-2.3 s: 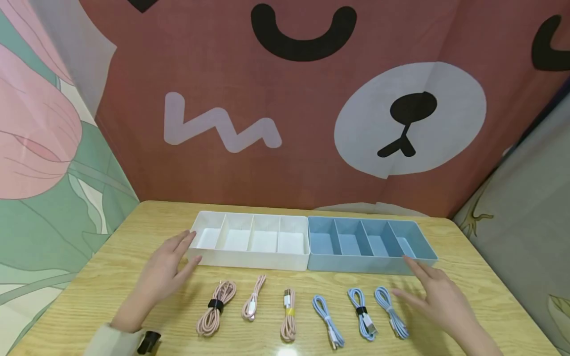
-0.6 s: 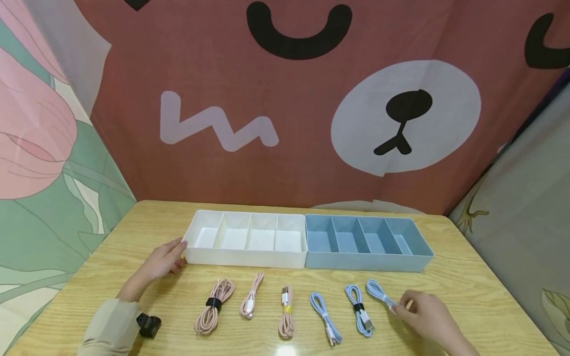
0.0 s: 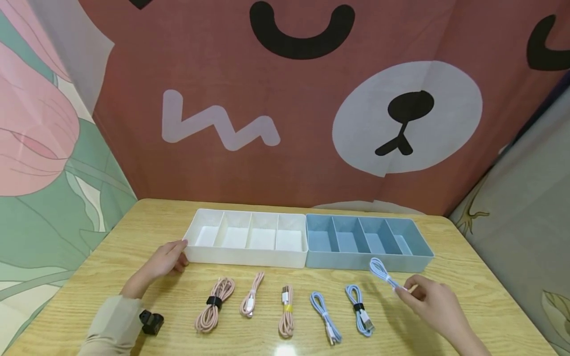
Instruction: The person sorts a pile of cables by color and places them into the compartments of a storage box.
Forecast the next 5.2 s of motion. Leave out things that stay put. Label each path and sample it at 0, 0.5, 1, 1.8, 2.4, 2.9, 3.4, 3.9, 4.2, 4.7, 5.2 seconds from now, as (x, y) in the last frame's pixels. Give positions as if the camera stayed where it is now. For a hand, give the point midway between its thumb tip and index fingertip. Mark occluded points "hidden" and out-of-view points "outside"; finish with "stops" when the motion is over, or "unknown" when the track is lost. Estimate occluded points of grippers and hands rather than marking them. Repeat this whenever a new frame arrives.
light blue coiled cable: (388, 279) (380, 258) (363, 243) (338, 231) (329, 229) (312, 241) stops
right hand: (402, 292) (392, 273) (375, 257) (349, 242) (339, 238) (345, 244) (352, 260) (359, 276) (362, 285) (363, 302) (365, 315)

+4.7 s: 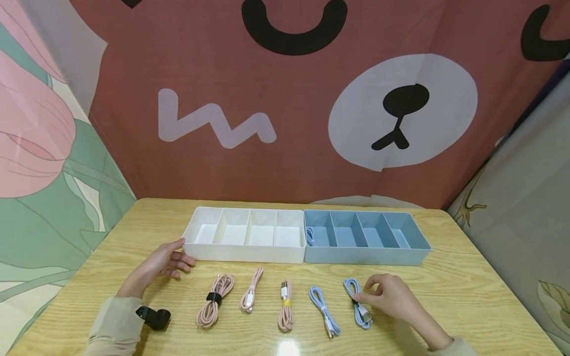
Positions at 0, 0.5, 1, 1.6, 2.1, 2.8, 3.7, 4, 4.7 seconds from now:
blue cable with black strap: (357, 304) (357, 302) (361, 297) (362, 289) (361, 281) (358, 261) (357, 243) (355, 236) (352, 227)
right hand: (361, 296) (363, 308) (367, 304) (368, 295) (366, 286) (366, 267) (361, 248) (362, 241) (357, 230)

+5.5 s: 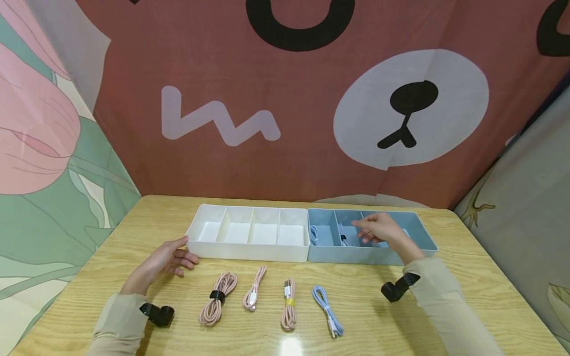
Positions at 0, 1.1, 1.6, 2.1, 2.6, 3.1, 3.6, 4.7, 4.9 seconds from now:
right hand: (356, 225) (359, 231) (357, 238) (349, 248) (341, 258) (335, 271) (330, 282) (324, 299) (324, 300)

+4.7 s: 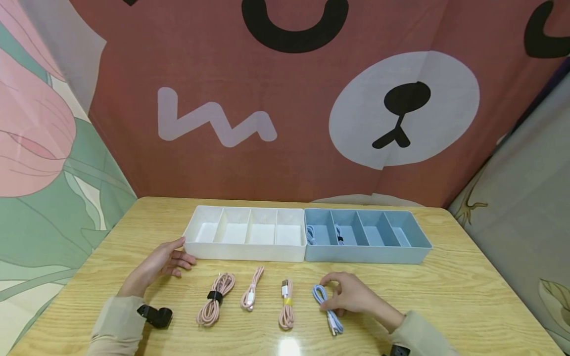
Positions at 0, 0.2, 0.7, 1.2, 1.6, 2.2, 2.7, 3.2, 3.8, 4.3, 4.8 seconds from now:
light blue coiled cable: (328, 309) (328, 308) (329, 309) (329, 303) (333, 298) (339, 286) (345, 276) (355, 267) (368, 248) (373, 242) (379, 233)
right hand: (321, 298) (322, 299) (322, 299) (324, 293) (328, 286) (333, 273) (339, 262) (351, 254) (365, 238) (372, 231) (379, 222)

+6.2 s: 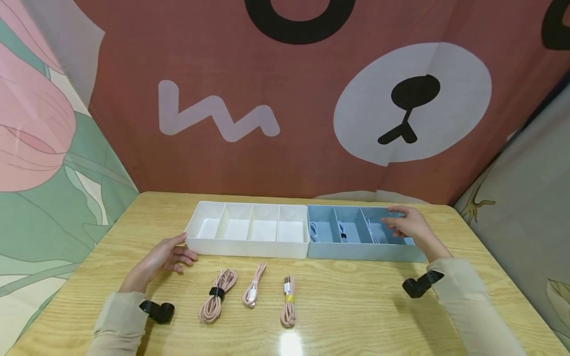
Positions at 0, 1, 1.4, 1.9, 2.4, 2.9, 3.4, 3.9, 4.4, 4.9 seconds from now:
right hand: (388, 214) (383, 216) (375, 220) (367, 225) (358, 231) (341, 240) (327, 247) (312, 256) (306, 263) (299, 270)

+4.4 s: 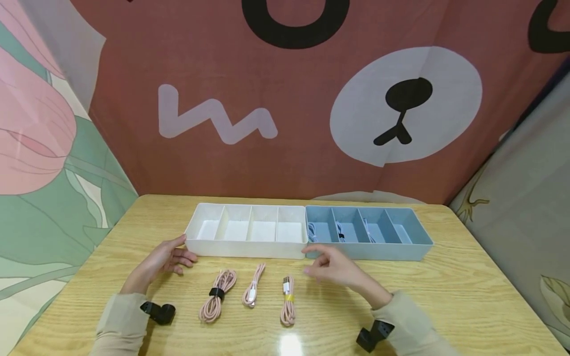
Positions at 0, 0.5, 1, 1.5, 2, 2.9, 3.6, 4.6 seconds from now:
pink cable with yellow tie: (288, 301) (288, 301) (288, 301) (288, 301) (291, 299) (291, 295) (294, 278) (298, 244)
right hand: (305, 262) (298, 269) (290, 276) (287, 285) (288, 288) (289, 280) (293, 263) (295, 231)

